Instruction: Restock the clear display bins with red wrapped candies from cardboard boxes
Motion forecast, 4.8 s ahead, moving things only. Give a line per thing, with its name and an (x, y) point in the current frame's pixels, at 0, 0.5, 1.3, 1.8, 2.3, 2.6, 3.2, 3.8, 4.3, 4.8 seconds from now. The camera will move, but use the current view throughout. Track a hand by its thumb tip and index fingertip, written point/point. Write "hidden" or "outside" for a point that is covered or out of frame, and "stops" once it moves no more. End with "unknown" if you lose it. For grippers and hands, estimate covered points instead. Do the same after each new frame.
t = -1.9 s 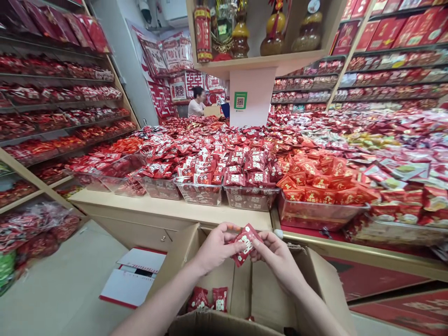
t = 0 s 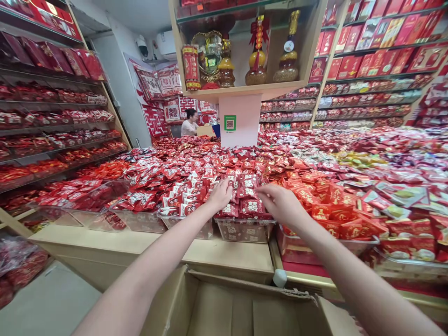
left hand: (231, 186)/(230, 178) (235, 190)/(236, 184) (235, 189)/(234, 182) (219, 185)/(224, 180) (227, 188)/(231, 184) (233, 187)/(236, 186) (236, 189)/(236, 180) (240, 212)/(240, 184) (238, 197)/(239, 183) (242, 193)/(240, 183)
right hand: (259, 193)/(252, 194) (244, 182)/(242, 178) (239, 194)/(238, 184) (234, 212)/(232, 203) (225, 214)/(218, 208) (228, 213)/(220, 204) (228, 209)/(228, 193) (236, 215)/(248, 183) (254, 197)/(242, 190) (257, 197)/(244, 191)

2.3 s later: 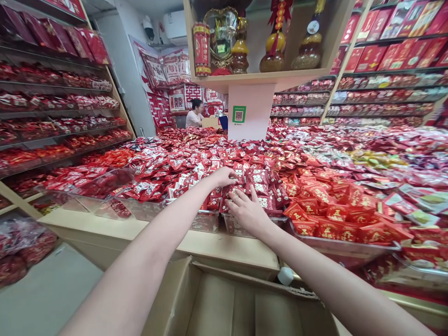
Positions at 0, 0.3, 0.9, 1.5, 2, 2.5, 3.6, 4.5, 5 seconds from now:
dark red candy packet with white print: outside outside outside outside outside outside outside (257, 323) (259, 300)
left hand: (235, 182)/(238, 178) (241, 181)/(244, 181) (245, 183)/(245, 174) (248, 207)/(248, 178) (246, 191)/(247, 177) (251, 188)/(248, 177) (239, 277)/(248, 272) (261, 307)/(255, 287) (255, 297)/(254, 272)
right hand: (233, 209)/(225, 201) (235, 208)/(227, 198) (236, 204)/(237, 187) (243, 210)/(256, 178) (263, 193)/(251, 185) (267, 192)/(252, 185) outside (267, 290)/(262, 285) (259, 299)/(254, 271)

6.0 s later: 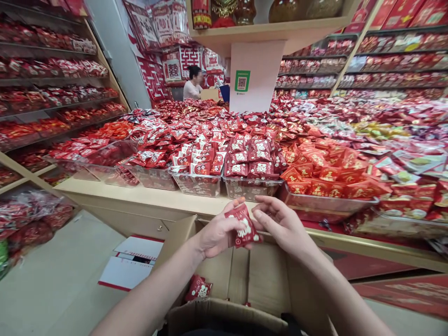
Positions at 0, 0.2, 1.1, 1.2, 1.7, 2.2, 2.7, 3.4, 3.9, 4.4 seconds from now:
dark red candy packet with white print: (242, 226) (250, 236) (255, 131) (255, 136) (256, 137) (256, 137) (255, 136) (256, 134) (256, 129) (241, 138)
left hand: (248, 228)/(248, 200) (260, 238)/(257, 208) (227, 141)/(229, 132) (230, 146)/(231, 134) (227, 148)/(232, 137) (229, 148)/(234, 141) (232, 176)/(237, 178) (249, 140)/(249, 135) (247, 134)/(247, 125) (235, 142)/(235, 138)
right hand: (256, 215)/(253, 202) (249, 221)/(248, 216) (262, 129)/(264, 126) (261, 133)/(262, 129) (264, 138)/(264, 136) (258, 129)/(259, 134) (265, 131)/(264, 132) (260, 135)/(266, 130) (262, 131)/(263, 124) (250, 140)/(249, 136)

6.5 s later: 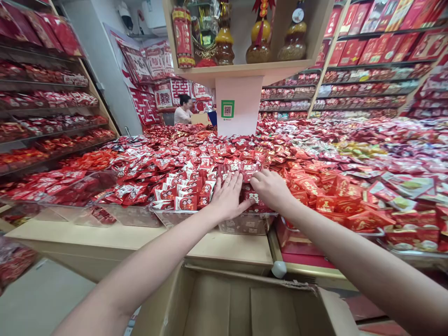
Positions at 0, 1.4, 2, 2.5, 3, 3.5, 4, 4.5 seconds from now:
dark red candy packet with white print: hidden hidden hidden hidden hidden outside outside (226, 301)
left hand: (254, 199)/(242, 174) (251, 202)/(246, 177) (241, 192)/(250, 182) (253, 195)/(257, 183) (231, 194)/(238, 188) outside outside (232, 311)/(226, 310)
right hand: (254, 184)/(255, 187) (257, 191)/(255, 182) (258, 190)/(259, 193) (251, 174)/(248, 172) (261, 187)/(259, 186) outside outside outside/(245, 308)

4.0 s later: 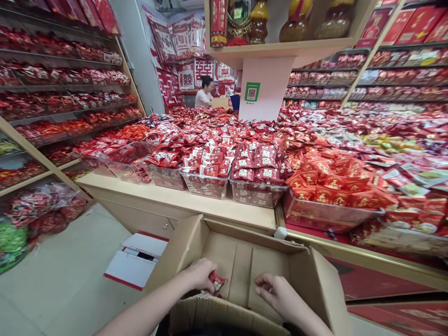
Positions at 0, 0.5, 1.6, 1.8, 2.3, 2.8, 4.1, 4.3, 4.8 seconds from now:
dark red candy packet with white print: (216, 281) (232, 244) (259, 233) (257, 244) (249, 237) (263, 148) (262, 147) (263, 146) (265, 145)
dark red candy packet with white print: hidden (250, 281) (240, 287) (240, 287) hidden hidden hidden hidden hidden
left hand: (213, 292)/(212, 282) (237, 251)/(231, 251) (256, 234)/(253, 231) (258, 247)/(253, 244) (252, 232)/(246, 232) (261, 143)/(257, 137) (244, 142)/(247, 142) (245, 137)/(249, 135) (212, 284)/(222, 262)
right hand: (258, 287)/(254, 286) (245, 267)/(246, 251) (271, 231)/(269, 233) (267, 238)/(265, 239) (254, 241)/(253, 234) (267, 144)/(268, 142) (266, 144)/(260, 139) (266, 140)/(261, 137) (235, 289)/(225, 270)

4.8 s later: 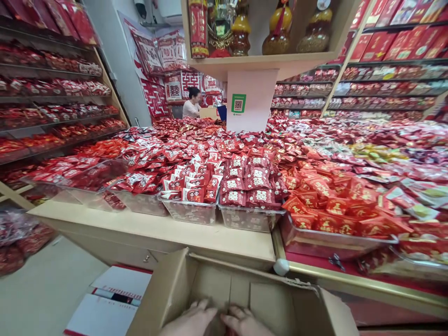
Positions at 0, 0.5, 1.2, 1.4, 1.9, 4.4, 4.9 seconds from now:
dark red candy packet with white print: hidden (235, 330) (260, 295) (258, 293) (254, 319) (257, 161) (258, 165)
left hand: outside/(215, 312) outside/(224, 305) (259, 306)/(254, 284) (254, 306)/(251, 286) (249, 299)/(249, 297) unknown
right hand: outside/(219, 324) outside (272, 289)/(268, 292) (259, 307)/(255, 281) (257, 310)/(258, 313) (262, 159)/(260, 159) (273, 171)/(269, 169)

